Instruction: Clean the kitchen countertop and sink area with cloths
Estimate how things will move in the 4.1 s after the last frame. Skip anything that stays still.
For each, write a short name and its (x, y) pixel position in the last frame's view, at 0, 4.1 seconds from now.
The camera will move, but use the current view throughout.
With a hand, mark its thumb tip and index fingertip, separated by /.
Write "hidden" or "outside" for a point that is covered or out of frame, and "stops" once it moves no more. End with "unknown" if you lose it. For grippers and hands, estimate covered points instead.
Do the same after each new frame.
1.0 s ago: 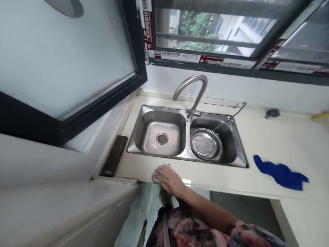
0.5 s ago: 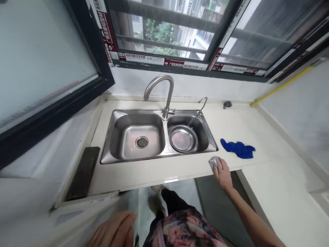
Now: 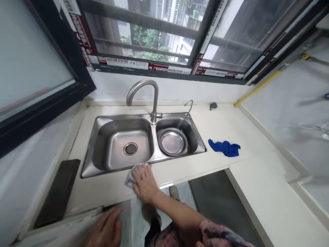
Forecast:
grey cleaning cloth: (134, 176) (193, 108)
blue microfiber cloth: (225, 148) (255, 146)
right hand: (133, 186)/(133, 170) (241, 146)/(243, 145)

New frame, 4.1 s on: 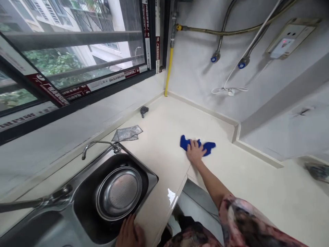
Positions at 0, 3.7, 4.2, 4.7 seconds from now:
blue microfiber cloth: (197, 145) (238, 149) (230, 155) (231, 173)
right hand: (189, 145)/(191, 140) (225, 142)/(230, 138) (222, 157)/(224, 147) (244, 164)/(234, 168)

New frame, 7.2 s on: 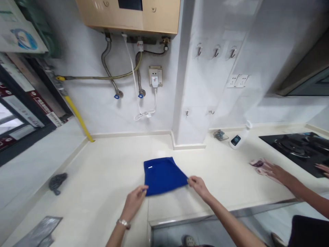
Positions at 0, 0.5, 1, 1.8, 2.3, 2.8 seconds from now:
blue microfiber cloth: (163, 176) (164, 178) (162, 168) (162, 141) (161, 142) (167, 162)
left hand: (144, 187)/(144, 185) (161, 183)/(159, 174) (159, 174)/(158, 166) (161, 141)/(161, 137) (160, 144)/(160, 139) (164, 167)/(164, 159)
right hand: (189, 175)/(190, 179) (162, 182)/(160, 172) (160, 169)/(159, 160) (163, 140)/(165, 135) (164, 142)/(165, 137) (167, 163)/(169, 155)

